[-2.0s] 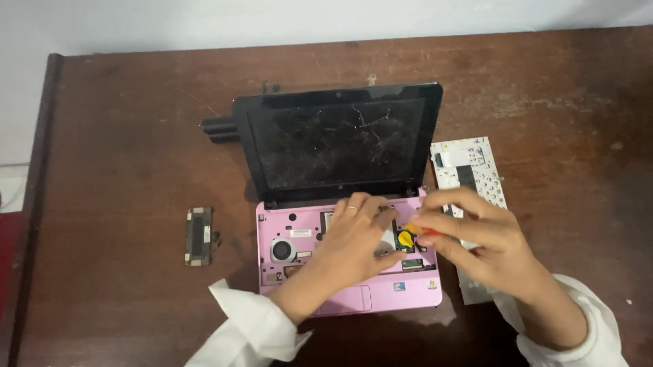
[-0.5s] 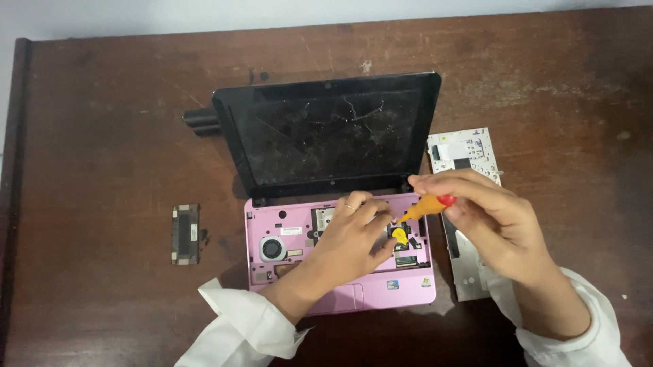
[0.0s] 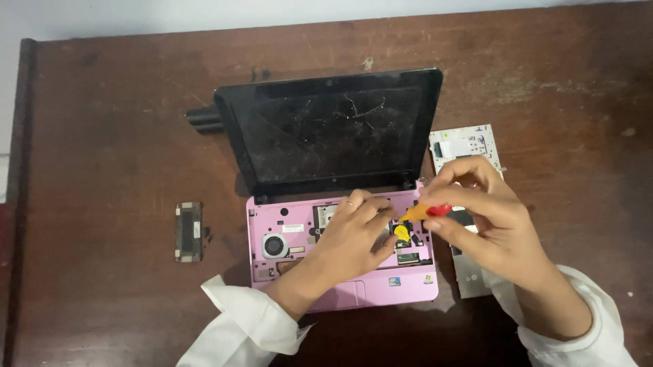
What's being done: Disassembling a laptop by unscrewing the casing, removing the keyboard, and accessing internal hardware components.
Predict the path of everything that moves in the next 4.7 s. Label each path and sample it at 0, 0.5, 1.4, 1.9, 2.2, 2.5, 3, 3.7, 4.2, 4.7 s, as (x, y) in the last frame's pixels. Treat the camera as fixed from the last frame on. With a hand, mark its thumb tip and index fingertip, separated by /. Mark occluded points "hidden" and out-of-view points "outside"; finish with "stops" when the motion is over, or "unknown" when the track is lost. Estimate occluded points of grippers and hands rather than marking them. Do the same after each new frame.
yellow screwdriver with red cap: (420, 212) (423, 205) (425, 206) (418, 216) (420, 214) (424, 204) (424, 229) (414, 214) (420, 207) (437, 210)
left hand: (397, 237)/(394, 215) (393, 231)/(396, 213) (390, 227)/(394, 213) (389, 228)/(392, 216) (386, 229)/(392, 212) (384, 230)/(392, 210) (384, 236)/(392, 218) (384, 229)/(388, 215) (394, 229)/(393, 216) (395, 229)/(396, 216)
right hand: (432, 222)/(423, 196) (438, 211)/(426, 187) (442, 214)/(426, 188) (426, 223)/(415, 204) (434, 223)/(417, 207) (449, 213)/(423, 202) (443, 240)/(410, 226) (424, 216)/(412, 201) (433, 208)/(417, 196) (477, 216)/(457, 220)

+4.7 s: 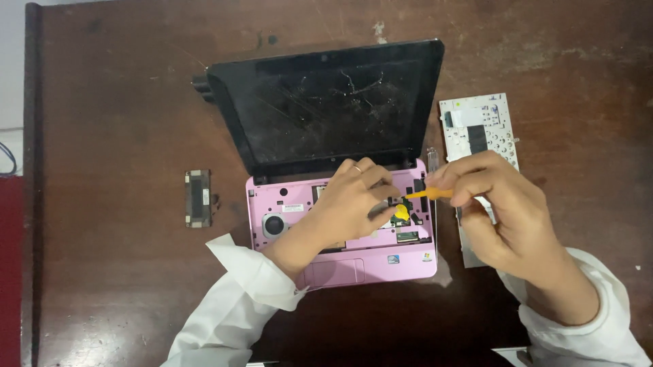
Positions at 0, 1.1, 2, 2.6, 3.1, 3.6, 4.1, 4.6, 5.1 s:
yellow screwdriver with red cap: (438, 193) (434, 212) (448, 210) (449, 210) (448, 210) (475, 210) (440, 210) (438, 222) (398, 237)
left hand: (396, 208)/(398, 195) (396, 223)/(398, 193) (399, 218)/(397, 195) (397, 212)/(397, 194) (398, 212)/(396, 195) (398, 203)/(396, 198) (407, 213)/(412, 212) (413, 227)/(418, 219) (400, 225)/(412, 214)
right hand: (479, 199)/(457, 204) (435, 220)/(444, 200) (435, 217)/(471, 206) (436, 215)/(470, 204) (434, 215)/(469, 205) (457, 209)/(520, 201) (414, 224)/(419, 214) (415, 237)/(411, 231) (419, 273)/(412, 272)

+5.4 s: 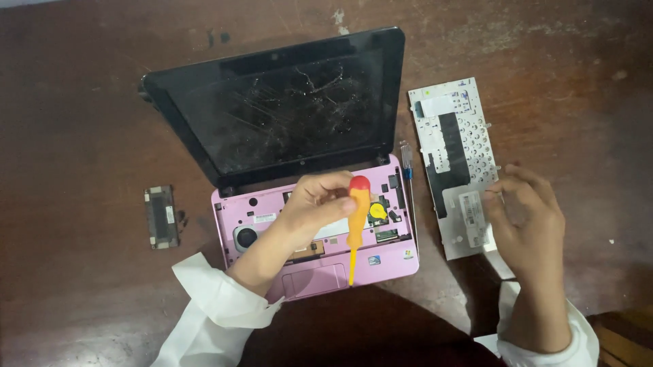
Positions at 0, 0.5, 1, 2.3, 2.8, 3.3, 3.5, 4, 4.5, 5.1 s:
yellow screwdriver with red cap: (357, 222) (359, 224) (359, 223) (396, 253) (455, 213) (441, 211) (439, 218) (432, 230) (431, 220) (435, 212)
white laptop keyboard: (458, 168) (456, 166) (449, 170) (446, 181) stops
left hand: (356, 201)/(367, 197) (360, 206)/(368, 199) (363, 210)/(369, 199) (402, 267)/(401, 240) (397, 241)/(397, 197) (392, 238)/(391, 195) stops
right hand: (487, 196)/(488, 193) (456, 197)/(454, 193) (436, 207)/(437, 202) (430, 280)/(445, 210) (450, 219)/(494, 192) (431, 210)/(462, 201) (425, 215)/(460, 213) (421, 222)/(445, 227) (409, 211)/(443, 202) (430, 237)/(445, 219)

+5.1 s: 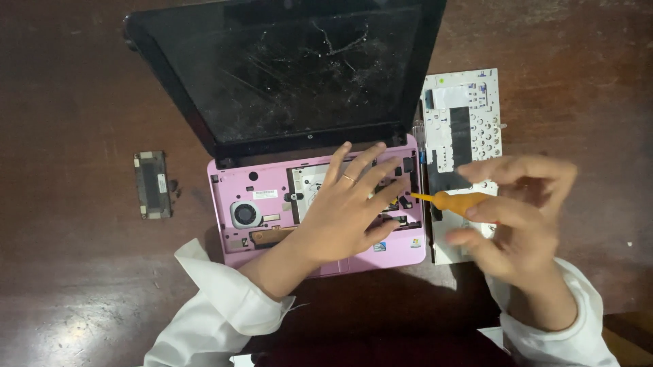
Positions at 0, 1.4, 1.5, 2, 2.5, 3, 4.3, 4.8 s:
yellow screwdriver with red cap: (458, 204) (432, 220) (437, 220) (460, 202) (459, 206) (462, 209) (460, 207) (457, 213)
right hand: (450, 232)/(469, 213) (429, 241)/(433, 233) (449, 239)/(445, 228) (480, 225)/(471, 208) (464, 236)/(472, 216) (467, 221)/(483, 206) (464, 221)/(477, 201) (474, 247)/(474, 215)

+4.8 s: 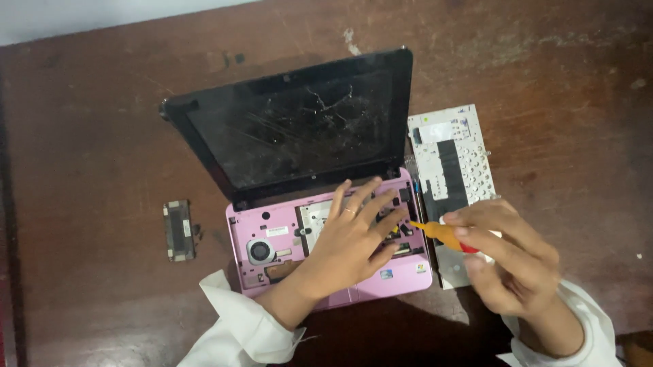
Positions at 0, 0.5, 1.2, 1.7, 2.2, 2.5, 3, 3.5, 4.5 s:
yellow screwdriver with red cap: (444, 233) (442, 236) (445, 234) (451, 227) (455, 224) (466, 231) (455, 230) (462, 226) (399, 263)
left hand: (401, 244)/(406, 211) (402, 244)/(405, 212) (401, 242)/(406, 211) (402, 242)/(407, 209) (402, 241)/(401, 196) (403, 240)/(402, 196) (404, 238)/(417, 205) (402, 239)/(411, 204) (396, 248)/(388, 244)
right hand: (463, 264)/(458, 234) (438, 263)/(449, 237) (445, 263)/(456, 236) (463, 244)/(465, 225) (472, 243)/(465, 224) (472, 247)/(485, 228) (467, 247)/(485, 220) (493, 244)/(491, 224) (409, 255)/(404, 241)

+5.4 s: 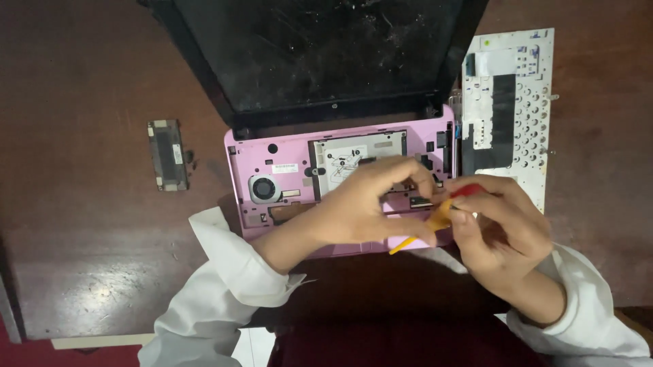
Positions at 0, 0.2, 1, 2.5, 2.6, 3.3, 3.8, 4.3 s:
yellow screwdriver with red cap: (437, 219) (438, 214) (434, 200) (445, 305) (447, 312) (466, 229) (457, 229) (445, 234)
left hand: (435, 235)/(430, 202) (441, 236)/(448, 205) (432, 219)/(414, 213) (437, 317)/(430, 299) (430, 337)/(424, 294) (397, 251)/(396, 218) stops
right hand: (455, 211)/(455, 200) (458, 204)/(456, 195) (498, 180)/(496, 176) (441, 339)/(470, 275) (450, 330)/(476, 289) (454, 223)/(496, 230) (445, 222)/(485, 235) (430, 233)/(468, 237)

